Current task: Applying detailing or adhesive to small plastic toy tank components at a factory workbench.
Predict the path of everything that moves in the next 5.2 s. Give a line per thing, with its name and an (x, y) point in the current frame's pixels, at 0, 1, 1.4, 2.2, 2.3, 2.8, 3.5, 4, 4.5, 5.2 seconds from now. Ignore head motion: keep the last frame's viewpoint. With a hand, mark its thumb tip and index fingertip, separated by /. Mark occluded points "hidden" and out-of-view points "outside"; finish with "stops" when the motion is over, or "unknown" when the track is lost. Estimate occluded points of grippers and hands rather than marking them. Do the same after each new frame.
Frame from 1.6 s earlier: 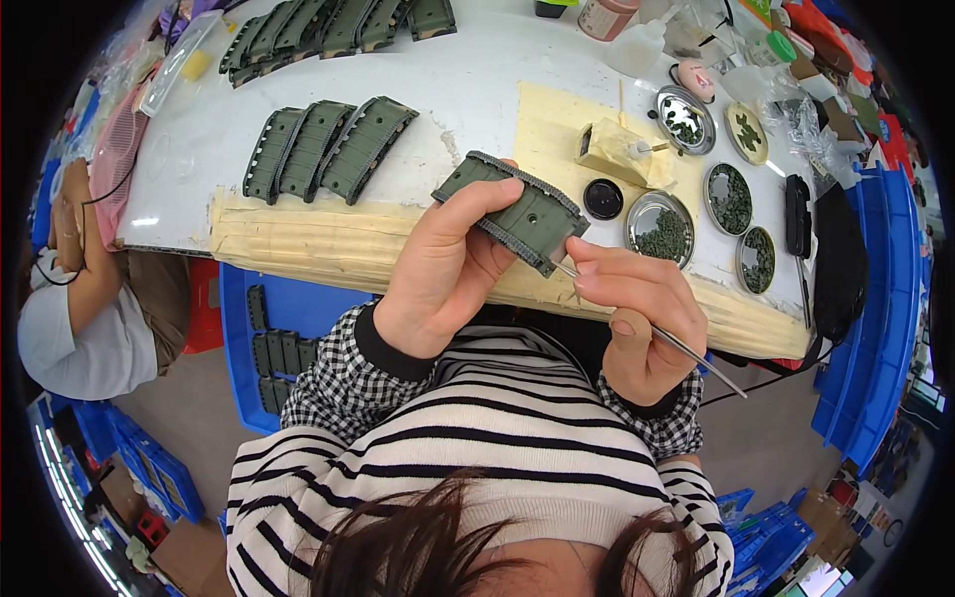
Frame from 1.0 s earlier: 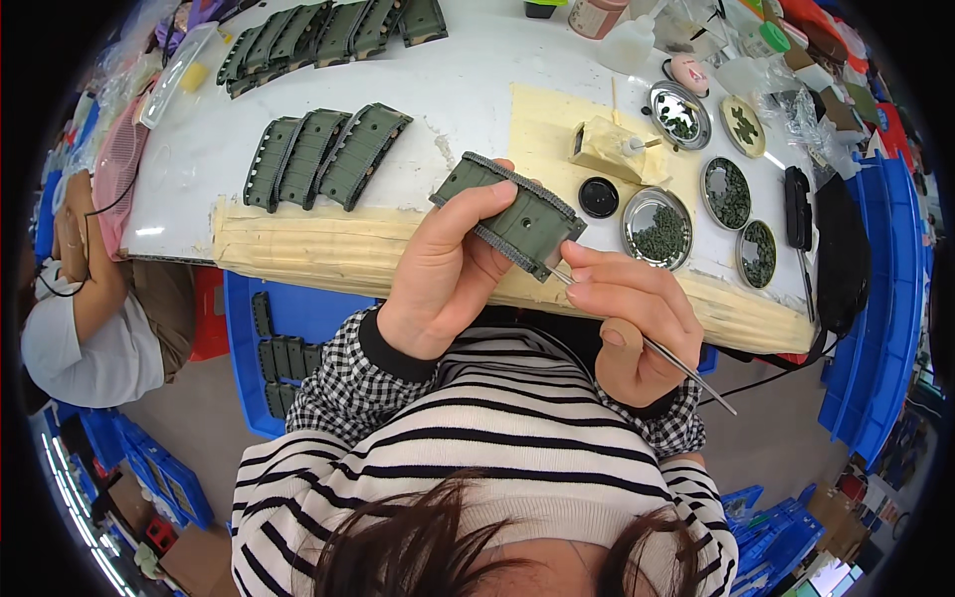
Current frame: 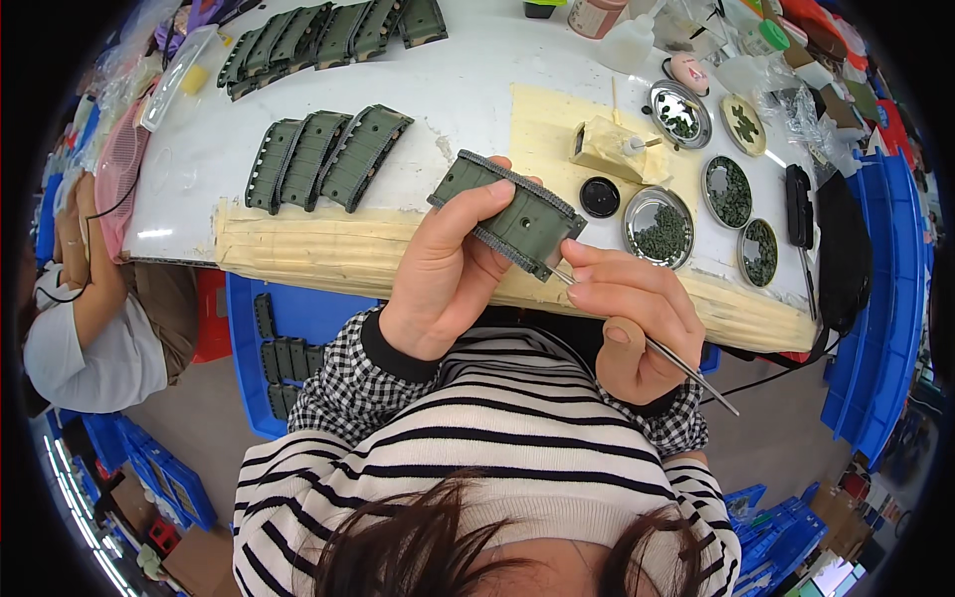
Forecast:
green camouflage toy tank hull: (507, 213) (518, 138) (544, 160) (549, 269) (542, 252) (528, 246) (553, 277) (544, 245) (543, 247) (549, 255)
metal tweezers: (646, 339) (706, 320) (688, 298) (776, 290) (764, 243) (731, 189) (612, 339) (638, 324) (639, 290) (622, 313)
left hand: (496, 185)/(508, 162) (453, 129)/(536, 129) (471, 151)/(538, 142) (550, 273)/(572, 229) (547, 251)/(562, 208) (540, 239)/(541, 189) (550, 258)/(564, 292) (539, 248)/(562, 237) (536, 263)/(490, 145) (542, 268)/(502, 154)
right hand: (581, 313)/(577, 286) (710, 332)/(666, 251) (638, 273)/(661, 253) (771, 226)/(766, 208) (748, 208)/(748, 200) (724, 184)/(729, 180) (575, 277)/(583, 261) (584, 264)/(591, 244) (599, 220)/(609, 203) (596, 236)/(604, 210)

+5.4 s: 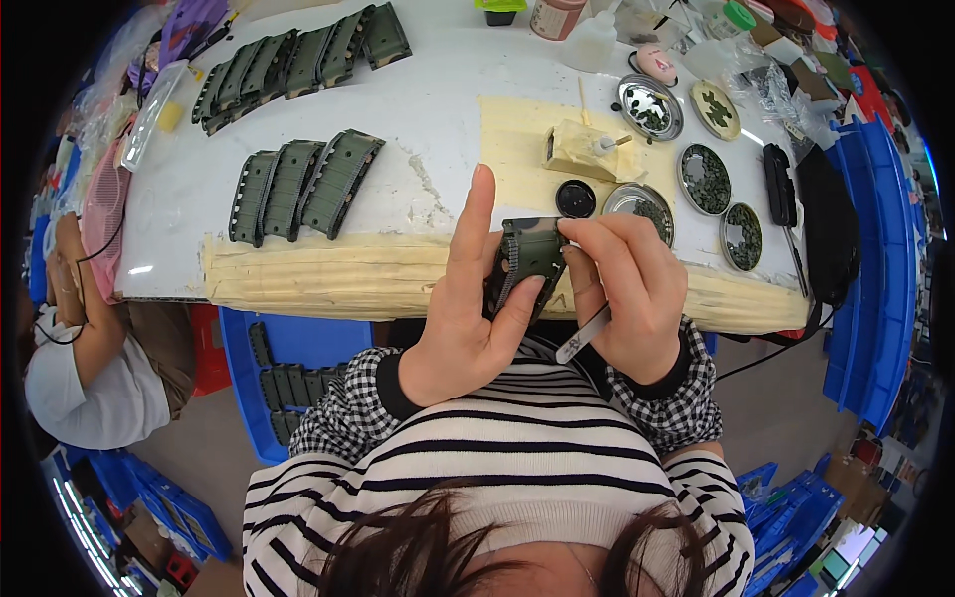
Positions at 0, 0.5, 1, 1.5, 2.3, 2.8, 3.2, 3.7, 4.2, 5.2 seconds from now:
green camouflage toy tank hull: (527, 266) (520, 268) (512, 273) (511, 272) (521, 259) (521, 274) (525, 265) (533, 257) (531, 255) (501, 254)
metal tweezers: (591, 328) (769, 254) (761, 238) (773, 254) (618, 354) (628, 334) (606, 311) (594, 327) (618, 321) (666, 182)
left hand: (523, 281)/(471, 175) (529, 262)/(512, 176) (520, 262)/(481, 168) (529, 275)/(546, 258) (526, 256)/(530, 268) (518, 259)/(530, 213) (521, 284)/(510, 175) (515, 288)/(528, 183) (522, 276)/(526, 174) (503, 231)/(520, 184)
right hand: (570, 254)/(569, 220) (754, 234)/(761, 228) (748, 226)/(751, 218) (750, 232)/(751, 218) (562, 284)/(554, 257) (573, 265)/(580, 249) (559, 243)/(562, 219) (572, 262)/(553, 220) (551, 252)/(552, 225) (626, 150)/(630, 127)

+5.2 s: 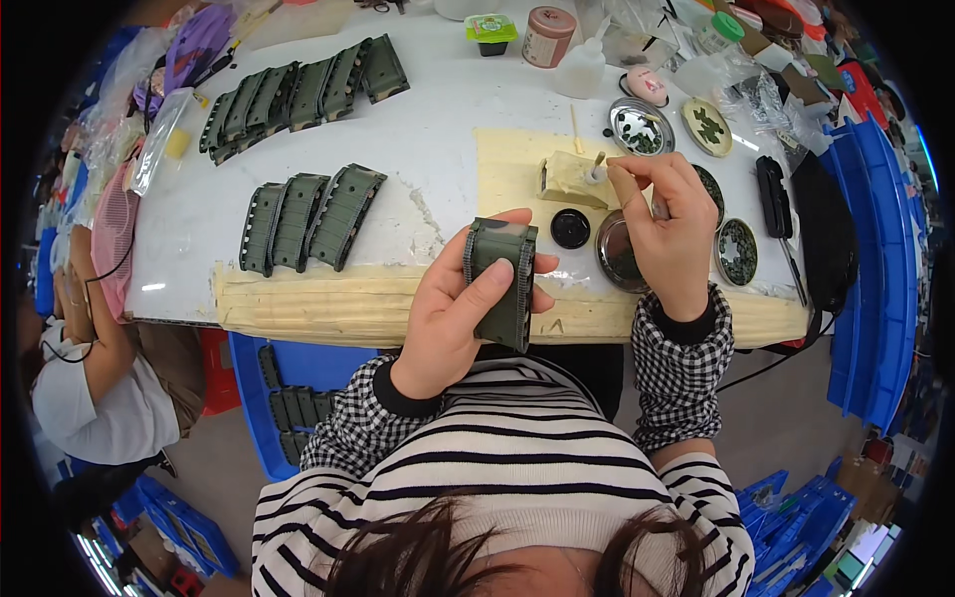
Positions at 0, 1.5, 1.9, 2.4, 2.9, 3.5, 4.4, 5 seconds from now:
green camouflage toy tank hull: (500, 284) hidden (509, 293) (499, 281) (506, 286) (514, 265) (516, 281) (512, 288)
metal tweezers: (658, 206) (680, 268) (695, 232) (692, 279) (663, 276) (640, 205) (603, 354) (633, 336)
thin glue applicator needle: (603, 160) (578, 237) (621, 178) (596, 232) (575, 241) (604, 166) (610, 174) (610, 174)
right hand: (618, 176)/(622, 154) (602, 222)/(595, 213) (642, 176)/(646, 167) (632, 214)/(626, 201) (602, 230)/(595, 222) (625, 181)/(620, 162) (548, 286)/(541, 248) (550, 304)/(561, 245)

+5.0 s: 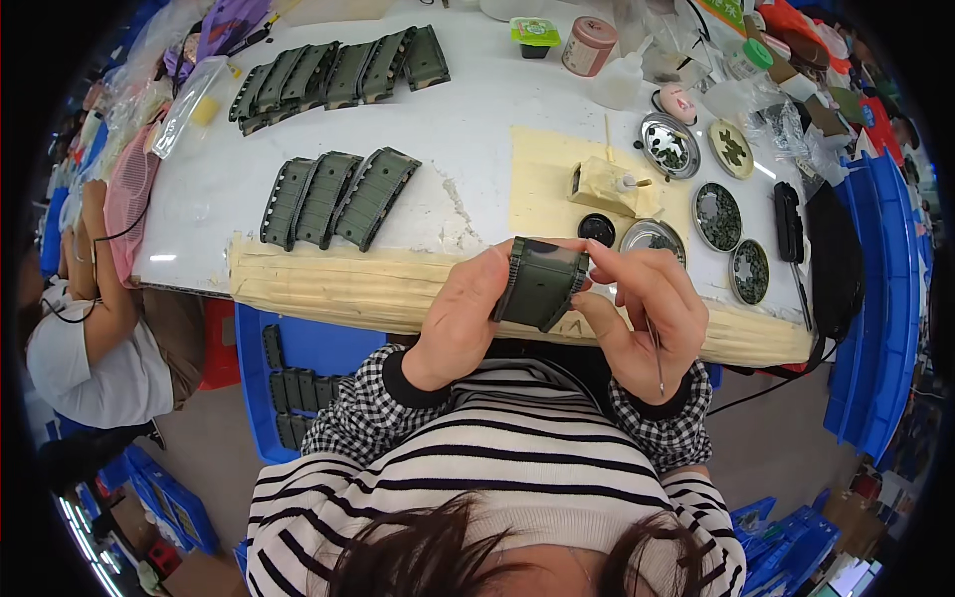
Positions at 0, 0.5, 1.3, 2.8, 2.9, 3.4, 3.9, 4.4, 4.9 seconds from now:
green camouflage toy tank hull: (540, 284) (506, 268) (419, 213) (411, 231) stops
green camouflage toy tank hull: (386, 64) (386, 64) (386, 64) (509, 262) (508, 266) (522, 276) (575, 319) (559, 296) (556, 293)
metal tweezers: (654, 340) (660, 393) (648, 539) (697, 277) (697, 277) (694, 277) (672, 284) (660, 355) (657, 346)
left hand: (487, 239)/(568, 242) (490, 268)/(506, 200) (435, 207)/(403, 183) (499, 242)/(517, 224) (504, 248)/(509, 211) (508, 259)/(536, 253) (555, 265)/(573, 309) (541, 255)/(559, 294) (541, 256)/(561, 297)
right hand: (575, 303)/(593, 245) (551, 429)/(576, 377) outside/(560, 550) (659, 265)/(661, 262) (658, 265)/(662, 262) (657, 266)/(659, 259) (650, 282)/(614, 281) (592, 359)/(598, 309) (586, 352)/(593, 302)

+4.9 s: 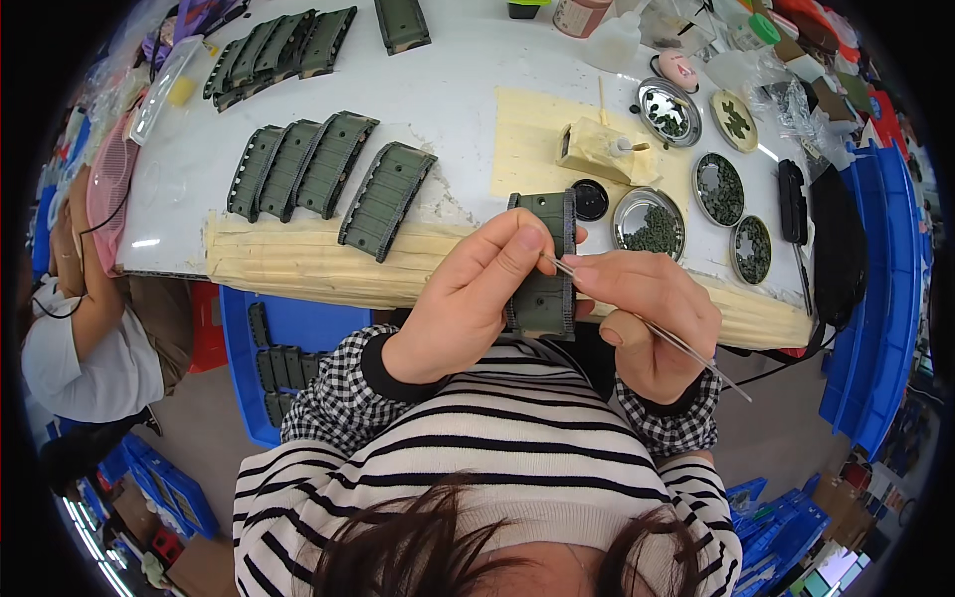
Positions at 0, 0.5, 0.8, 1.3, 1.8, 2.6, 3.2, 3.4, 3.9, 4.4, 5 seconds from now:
green camouflage toy tank hull: (542, 264) (519, 243) (482, 227) (469, 216) (484, 215) (481, 216) (479, 220) (481, 224) (489, 220) stops
metal tweezers: (654, 327) (707, 255) (665, 232) (696, 259) (654, 299) (646, 307) (631, 321) (626, 326) (631, 339) (630, 342) (638, 338)
left hand: (524, 223)/(547, 268) (530, 240)/(507, 148) (495, 233)/(501, 170) (475, 211)/(480, 163) (493, 206)/(493, 170) (494, 205)/(491, 172) (494, 211)/(495, 176) (494, 211)/(495, 179) (492, 207)/(502, 171) (496, 212)/(506, 174) (502, 211)/(513, 177)
right hand: (573, 330)/(581, 276) (680, 224)/(652, 216) (622, 210)/(614, 200) (664, 235)/(638, 223) (605, 279)/(585, 258) (586, 278)/(574, 257) (560, 299)/(562, 265) (555, 308)/(561, 271) (559, 333)/(570, 285) (559, 332)/(564, 283) (568, 323)/(576, 281)

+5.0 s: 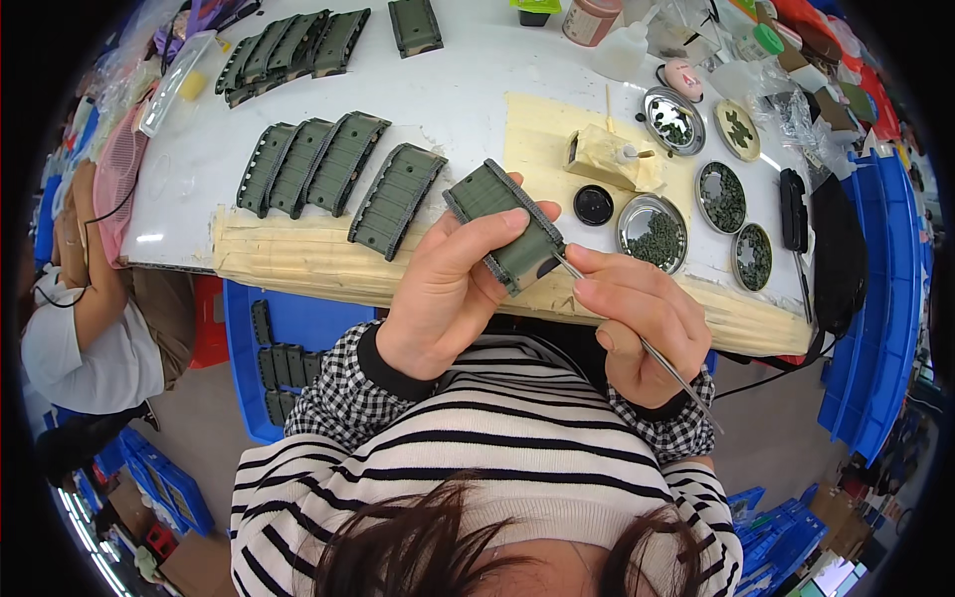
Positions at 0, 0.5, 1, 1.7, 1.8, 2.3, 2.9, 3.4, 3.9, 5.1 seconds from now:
green camouflage toy tank hull: (504, 225) (492, 212) (513, 231) (551, 245) (557, 246) (562, 258) (562, 251) (561, 248) (557, 240) (509, 202)
metal tweezers: (642, 339) (719, 271) (693, 258) (699, 298) (688, 302) (675, 298) (673, 290) (674, 289) (676, 272) (663, 317)
left hand: (511, 213)/(522, 181) (511, 224)/(507, 171) (532, 248)/(514, 166) (573, 251)/(579, 254) (577, 247)/(579, 254) (543, 214)/(572, 249) (545, 219)/(577, 236) (545, 214)/(576, 226) (548, 215)/(581, 204) (477, 182)/(479, 136)
right hand: (574, 324)/(583, 282) (690, 248)/(677, 241) (658, 242)/(654, 237) (631, 283)/(638, 263) (607, 295)/(620, 263) (612, 290)/(606, 252) (617, 270)/(605, 245) (617, 264)/(603, 239) (674, 255)/(623, 234) (619, 302)/(597, 279)

